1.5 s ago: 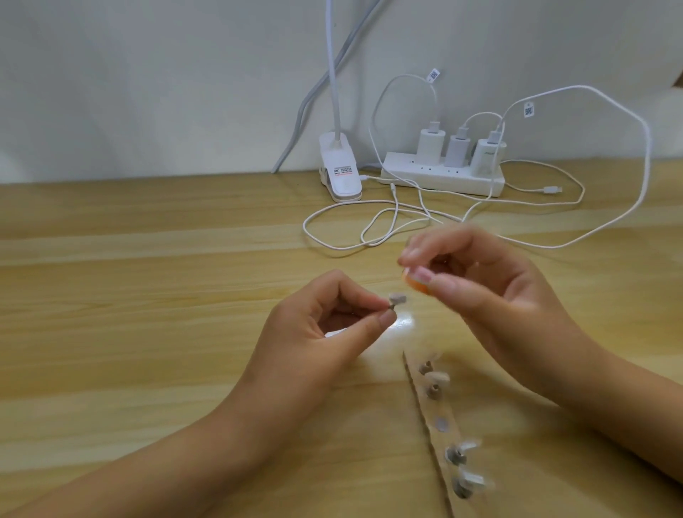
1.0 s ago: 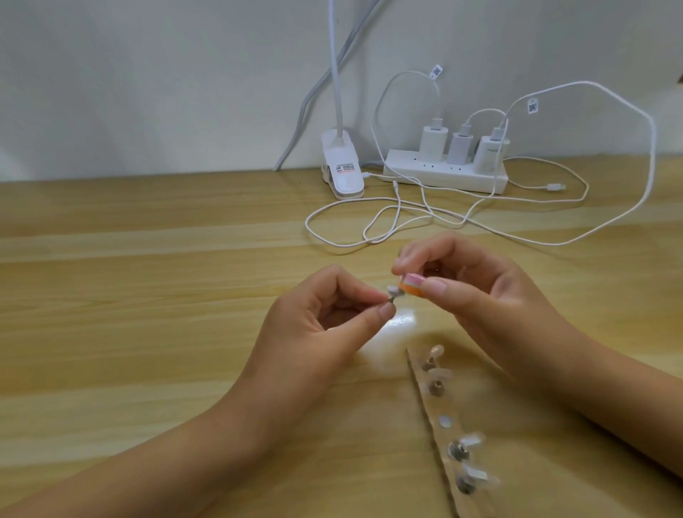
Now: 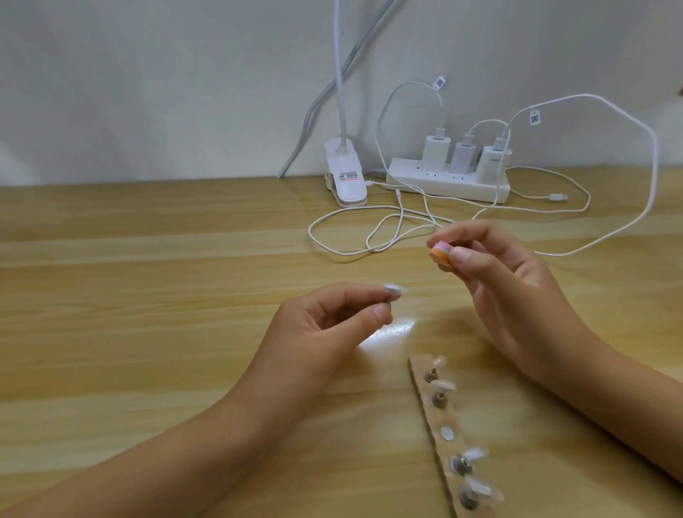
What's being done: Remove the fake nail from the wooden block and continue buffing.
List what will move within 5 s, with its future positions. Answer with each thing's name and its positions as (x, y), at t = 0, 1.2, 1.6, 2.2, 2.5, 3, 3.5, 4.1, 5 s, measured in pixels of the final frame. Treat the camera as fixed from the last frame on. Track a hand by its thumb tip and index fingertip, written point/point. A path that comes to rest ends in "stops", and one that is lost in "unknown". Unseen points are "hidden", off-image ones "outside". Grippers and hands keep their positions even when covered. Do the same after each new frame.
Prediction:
orange and pink nail buffer: (441, 254) (403, 309) (424, 256) (411, 279) (411, 281) (388, 357) (388, 357) (398, 316) (409, 264)
fake nail on metal stand: (391, 294) hidden (395, 306) (383, 301) (382, 300) (379, 292) (359, 274) (360, 273) (383, 287)
left hand: (396, 312)/(401, 284) (418, 324)/(390, 321) (413, 326)/(400, 318) (395, 316)/(393, 309) (393, 316)/(389, 310) (399, 313)/(385, 303) (369, 291)/(368, 280) (367, 294)/(366, 282) (391, 311)/(388, 300)
right hand: (456, 259)/(440, 244) (406, 301)/(400, 285) (452, 244)/(420, 223) (443, 261)/(413, 251) (442, 267)/(414, 251) (421, 295)/(399, 280) (407, 345)/(388, 334) (415, 319)/(400, 287) (409, 283)/(403, 255)

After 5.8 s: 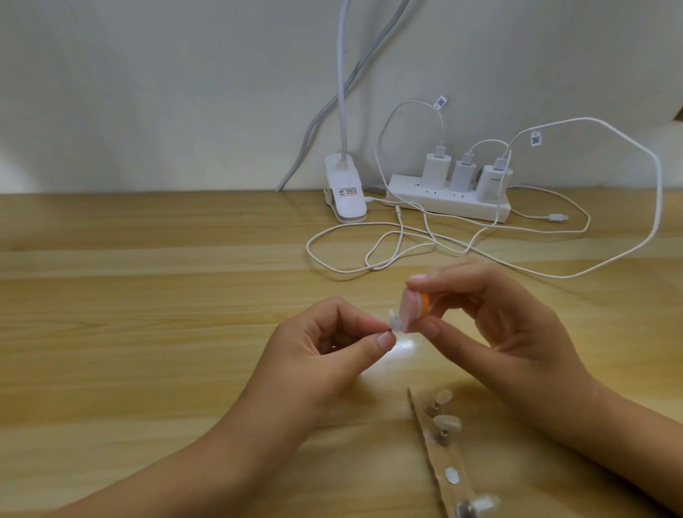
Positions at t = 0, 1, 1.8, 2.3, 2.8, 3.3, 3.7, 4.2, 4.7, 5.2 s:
orange and pink nail buffer: (413, 308) (407, 316) (417, 300) (403, 316) (414, 299) (402, 322) (404, 322) (408, 312) (437, 283) (437, 285)
fake nail on metal stand: (395, 323) (388, 320) (389, 315) (389, 322) (392, 325) (386, 322) (386, 319) (387, 324) (418, 366) (485, 467)
left hand: (405, 341)/(389, 337) (392, 341)/(387, 334) (391, 335)/(385, 328) (394, 342)/(394, 333) (393, 342)/(391, 337) (395, 343)/(390, 330) (390, 340)/(393, 332) (397, 347)/(392, 336) (424, 385)/(417, 377) (483, 480)/(467, 467)
right hand: (419, 319)/(407, 280) (417, 321)/(398, 291) (424, 311)/(409, 277) (407, 321)/(397, 288) (415, 313)/(402, 286) (409, 324)/(397, 292) (410, 325)/(399, 301) (412, 321)/(397, 294) (436, 289)/(428, 261) (437, 288)/(423, 262)

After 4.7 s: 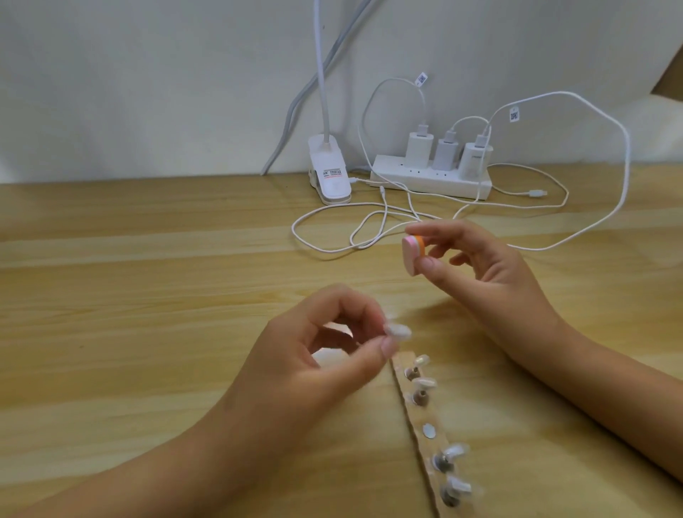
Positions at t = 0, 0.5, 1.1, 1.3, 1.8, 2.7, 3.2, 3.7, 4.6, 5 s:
orange and pink nail buffer: (413, 254) (412, 257) (408, 262) (409, 260) (412, 235) (388, 281) (377, 284) (384, 280) (388, 282) (394, 267)
fake nail on metal stand: (396, 332) (459, 421) (443, 424) stops
fake nail on metal stand: (446, 458) (446, 458) (460, 455) (443, 428) (377, 297) (363, 293) (367, 301) (370, 305) stops
left hand: (399, 346)/(392, 340) (455, 431)/(440, 420) (464, 475)/(440, 460) (458, 452)/(434, 430) (375, 316)/(383, 308) (374, 314)/(368, 306) (373, 321)/(381, 316) (378, 320)/(382, 323) (370, 315)/(388, 323) (368, 320)/(389, 327)
right hand: (414, 261)/(406, 235) (415, 260)/(402, 236) (409, 266)/(398, 245) (417, 263)/(398, 239) (425, 246)/(408, 212) (391, 285)/(377, 263) (390, 284)/(370, 266) (398, 281)/(376, 260) (401, 277)/(373, 259) (399, 274)/(377, 256)

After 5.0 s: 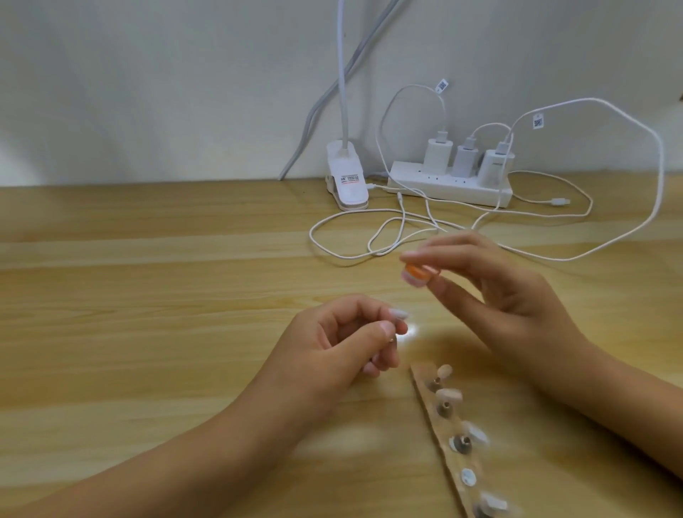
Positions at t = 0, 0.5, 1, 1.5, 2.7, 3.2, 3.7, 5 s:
orange and pink nail buffer: (417, 276) (419, 284) (426, 276) (404, 314) (420, 301) (417, 321) (424, 303) (428, 267)
fake nail on metal stand: (397, 316) (397, 316) (399, 315) (392, 334) (403, 317) (406, 319) (409, 321) (395, 309)
left hand: (391, 330)/(414, 338) (394, 324)/(414, 335) (399, 325)/(410, 332) (411, 325)/(401, 334) (402, 332)/(404, 323) (416, 336)/(415, 329) (402, 335)/(409, 329) (391, 325)/(389, 327)
right hand: (422, 283)/(400, 265) (428, 281)/(404, 266) (442, 274)/(416, 264) (425, 299)/(398, 290) (427, 303)/(401, 288) (428, 318)/(401, 308) (427, 316)/(403, 300) (424, 284)/(412, 252)

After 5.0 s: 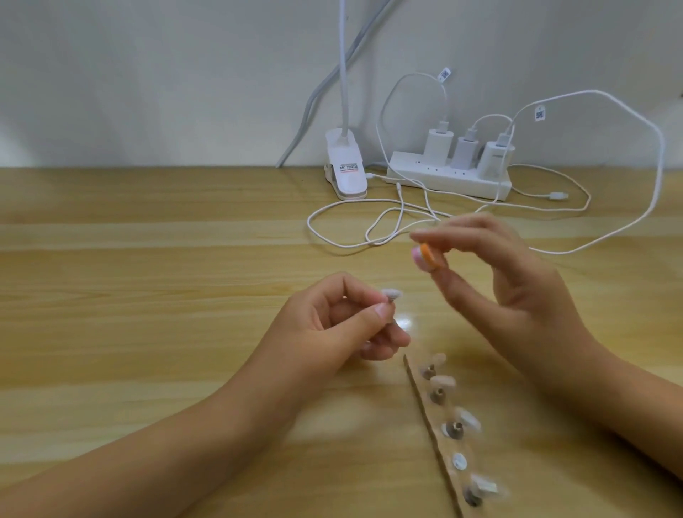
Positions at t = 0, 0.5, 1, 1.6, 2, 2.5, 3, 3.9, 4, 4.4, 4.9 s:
orange and pink nail buffer: (426, 256) (415, 275) (405, 279) (423, 265) (398, 298) (421, 262) (421, 261) (435, 243) (430, 258) (421, 260) (419, 267)
fake nail on metal stand: (392, 297) (383, 292) (380, 293) (400, 303) (429, 365) (475, 458) (465, 455) stops
fake nail on metal stand: (477, 491) (477, 491) (477, 491) (477, 491) (477, 491) (477, 491) (480, 492) (398, 295) stops
left hand: (388, 312)/(385, 314) (395, 305)/(387, 313) (385, 306)/(377, 308) (400, 318)/(399, 312) (412, 323)/(407, 310) (472, 446)/(462, 443) (468, 496)/(468, 485) (398, 315)/(404, 305) (404, 315)/(402, 310) (404, 312)/(396, 310) (408, 313)/(397, 316)
right hand: (422, 273)/(410, 241) (419, 284)/(402, 251) (415, 279)/(397, 248) (438, 268)/(406, 244) (420, 289)/(383, 267) (433, 268)/(409, 244) (435, 269)/(410, 243) (442, 249)/(425, 212) (433, 273)/(408, 233) (417, 279)/(404, 241) (419, 277)/(401, 244)

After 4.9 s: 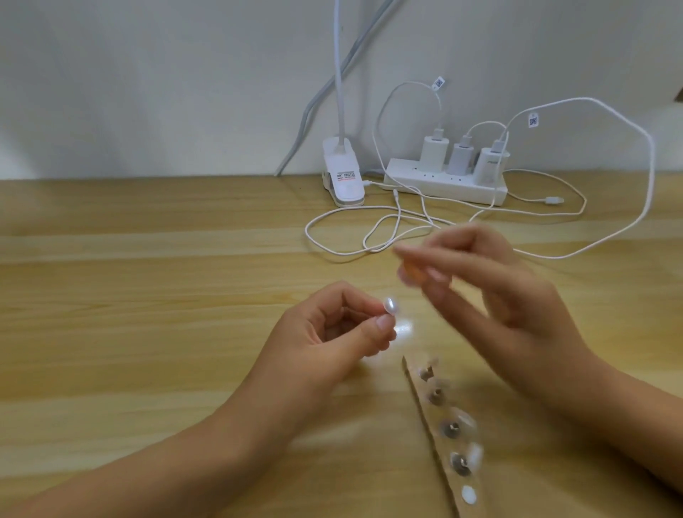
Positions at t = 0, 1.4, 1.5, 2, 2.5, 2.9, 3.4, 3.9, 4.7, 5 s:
orange and pink nail buffer: (414, 274) (413, 285) (406, 282) (402, 308) (407, 315) (423, 283) (422, 279) (414, 296) (406, 293) (424, 267)
fake nail on metal stand: (391, 308) (401, 315) (398, 314) (402, 319) (405, 323) (408, 327) (407, 326) (408, 327) (394, 313) (397, 317)
left hand: (403, 321)/(392, 324) (403, 332)/(415, 327) (400, 329)/(412, 328) (408, 329)/(409, 333) (414, 335)/(410, 335) (415, 338)/(411, 341) (418, 335)/(411, 338) (411, 339)/(412, 343) (399, 333)/(401, 332) (407, 325)/(403, 334)
right hand: (414, 285)/(395, 252) (415, 275)/(399, 265) (412, 293)/(392, 262) (394, 329)/(391, 285) (402, 318)/(398, 286) (406, 296)/(409, 275) (407, 291)/(410, 277) (401, 304)/(401, 289) (396, 301)/(397, 281) (413, 279)/(403, 272)

